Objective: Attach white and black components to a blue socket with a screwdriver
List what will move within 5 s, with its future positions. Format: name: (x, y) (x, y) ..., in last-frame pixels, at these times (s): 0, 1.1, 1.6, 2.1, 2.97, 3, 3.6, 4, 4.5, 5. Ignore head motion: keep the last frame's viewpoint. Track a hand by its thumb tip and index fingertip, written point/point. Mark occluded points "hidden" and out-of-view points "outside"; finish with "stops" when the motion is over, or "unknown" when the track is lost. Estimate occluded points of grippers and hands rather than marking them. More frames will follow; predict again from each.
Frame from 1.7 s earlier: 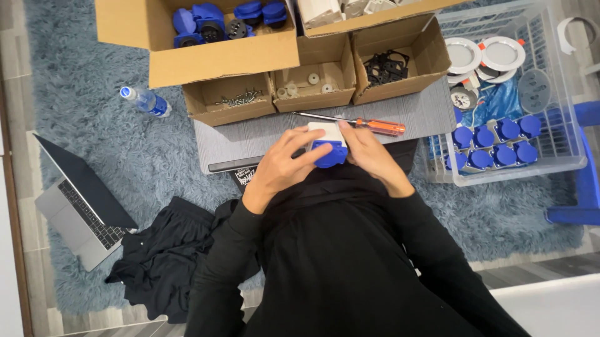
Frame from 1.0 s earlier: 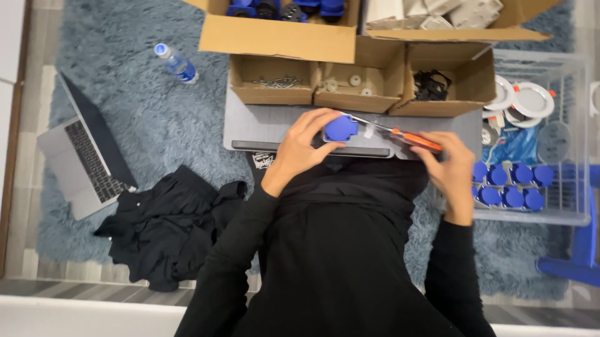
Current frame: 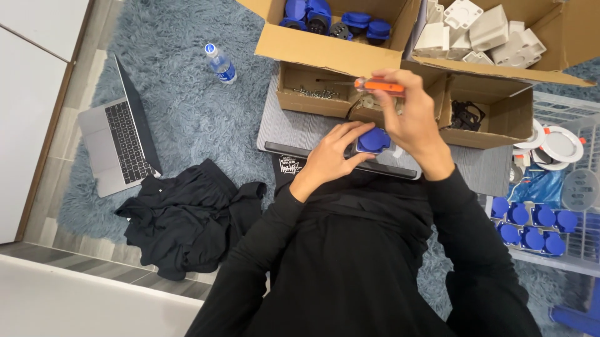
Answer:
orange-handled screwdriver: (362, 85) (370, 89) (399, 90) (434, 90) (476, 112) (476, 112) (475, 117) (481, 118) (509, 123) (468, 120)
small metal screw: hidden hidden (334, 80) (340, 74) (341, 84) (342, 84) (349, 92) (353, 91) (378, 112) (407, 139)
left hand: (374, 155)/(373, 123) (377, 154)/(376, 121) (374, 152)/(371, 123) (335, 91)/(328, 74) (339, 88)/(345, 82) (339, 88)/(344, 82) (343, 94)/(346, 90) (349, 97)/(352, 93) (371, 115)/(375, 112) (388, 153)/(391, 125)
right hand: (373, 90)/(387, 78) (380, 94)/(395, 82) (420, 92)/(440, 76) (480, 100)/(500, 95) (546, 121)/(560, 118) (546, 122)/(561, 118) (548, 128)/(561, 122) (547, 133)/(566, 126) (561, 122)/outside (494, 110)/(545, 79)

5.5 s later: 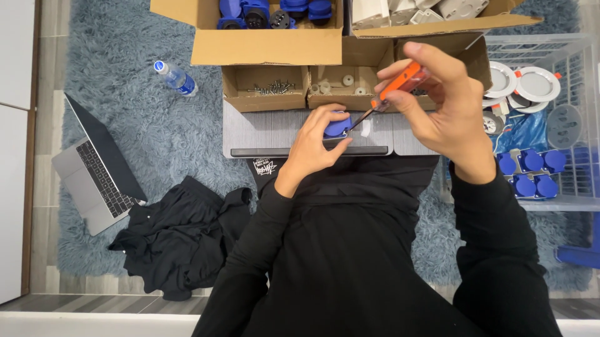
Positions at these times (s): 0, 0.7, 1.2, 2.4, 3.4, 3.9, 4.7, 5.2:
orange-handled screwdriver: (380, 101) (377, 102) (371, 108) (372, 102) stops
left hand: (349, 139)/(346, 118) (349, 140)/(348, 119) (348, 140)/(347, 120) (342, 140)/(347, 119) (338, 141)/(348, 120) stops
right hand: (390, 91)/(410, 49) (359, 105)/(398, 50) (390, 105)/(381, 55) (361, 105)/(381, 53) (355, 101)/(378, 56) (380, 106)/(372, 56) (373, 109)/(365, 57) (351, 104)/(366, 63)

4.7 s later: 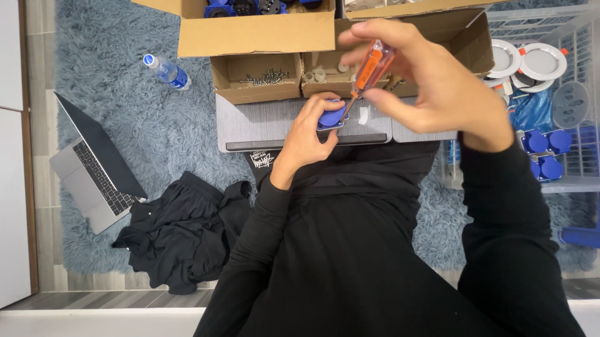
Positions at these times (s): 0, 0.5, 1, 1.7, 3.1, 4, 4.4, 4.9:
orange-handled screwdriver: (360, 88) (359, 87) (353, 88) (343, 97) (313, 66) (374, 67) (385, 77) (402, 77)
small metal screw: hidden hidden hidden hidden hidden (276, 70) (284, 85) (278, 96)
left hand: (332, 133)/(341, 106) (333, 133)/(342, 106) (333, 132)/(342, 105) (326, 131)/(333, 108) (339, 130)/(342, 107) (269, 100)/(267, 85) (280, 93)/(286, 76) (277, 98)/(278, 95)
right hand: (363, 93)/(352, 37) (342, 88)/(355, 43) (356, 92)/(349, 37) (348, 95)/(328, 59) (320, 72)/(325, 47) (410, 66)/(449, 47) (427, 73)/(470, 50) (448, 73)/(493, 46)

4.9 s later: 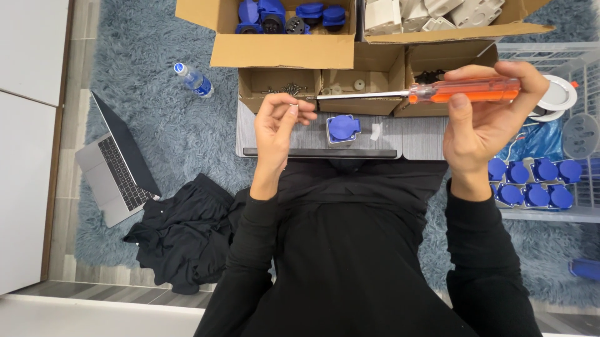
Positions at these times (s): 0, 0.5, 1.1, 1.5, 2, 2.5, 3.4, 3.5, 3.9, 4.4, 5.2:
orange-handled screwdriver: (414, 94) (412, 93) (411, 95) (435, 84) (390, 73) (372, 76) (373, 76) (373, 76) (376, 81) (376, 78) (371, 85)
small metal screw: (297, 105) (302, 99) (304, 101) (356, 122) stops
left hand: (296, 107)/(296, 104) (300, 107)/(301, 101) (299, 106)/(300, 99) (339, 127)/(341, 116) (354, 141)/(343, 118) (351, 144)/(344, 119) stops
right hand: (458, 91)/(501, 69) (456, 92)/(496, 71) (451, 95)/(492, 74) (465, 60)/(528, 20) (400, 55)/(427, 15) (376, 74)/(387, 18) (371, 80)/(372, 20) (362, 81)/(372, 23) (351, 85)/(374, 28) (364, 81)/(371, 31) (370, 86)/(363, 40)

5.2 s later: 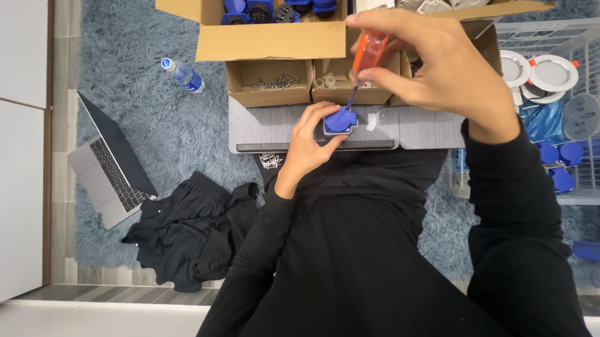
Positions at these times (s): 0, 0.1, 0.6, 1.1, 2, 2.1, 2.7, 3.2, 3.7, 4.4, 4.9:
orange-handled screwdriver: (362, 72) (363, 72) (364, 72) (365, 71) (366, 69) (367, 71) (371, 75) (334, 59) (323, 68) (376, 64) (371, 69)
left hand: (346, 135)/(339, 109) (346, 135)/(339, 108) (346, 135)/(338, 109) (346, 135)/(338, 109) (346, 135)/(338, 108) (345, 135)/(339, 108) (346, 136)/(338, 109) (342, 136)/(341, 109) (349, 135)/(335, 110) (315, 110)/(308, 103) (292, 77)/(292, 73)
right hand: (361, 73)/(351, 24) (353, 69)/(356, 21) (365, 71)/(351, 16) (342, 78)/(355, 23) (350, 73)/(363, 16) (370, 74)/(358, 12) (352, 76)/(377, 22) (340, 62)/(364, 30) (328, 73)/(339, 44) (398, 61)/(436, 43) (393, 70)/(431, 49)

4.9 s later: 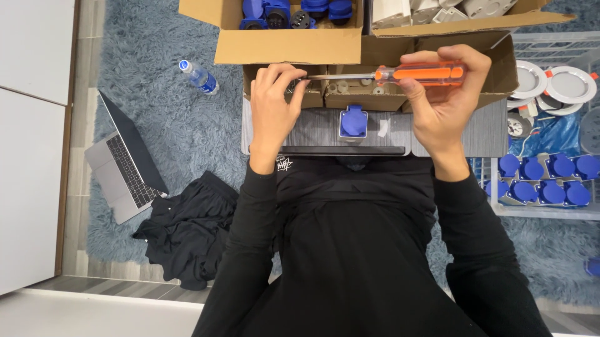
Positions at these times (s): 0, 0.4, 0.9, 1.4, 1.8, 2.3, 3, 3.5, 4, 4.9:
orange-handled screwdriver: (382, 75) (387, 74) (386, 74) (389, 77) (391, 84) (397, 86) (424, 100) (407, 92) (408, 85) (406, 83)
small metal screw: (304, 78) (304, 75) (306, 75) (309, 77) (308, 84) (311, 87) (364, 137) (369, 126) stops
left hand: (305, 81)/(305, 77) (304, 78)/(303, 75) (304, 79)/(305, 75) (307, 81)/(307, 77) (305, 85)/(308, 82) (311, 88)/(310, 88) (343, 142)/(363, 118) (363, 143)/(357, 114) stops
right hand: (405, 76)/(443, 57) (411, 76)/(449, 57) (410, 76)/(449, 57) (413, 83)/(456, 58) (418, 90)/(461, 58) (427, 92)/(475, 58) (442, 79)/(489, 38) (422, 79)/(454, 26) (392, 79)/(439, 25) (395, 72)/(434, 20)

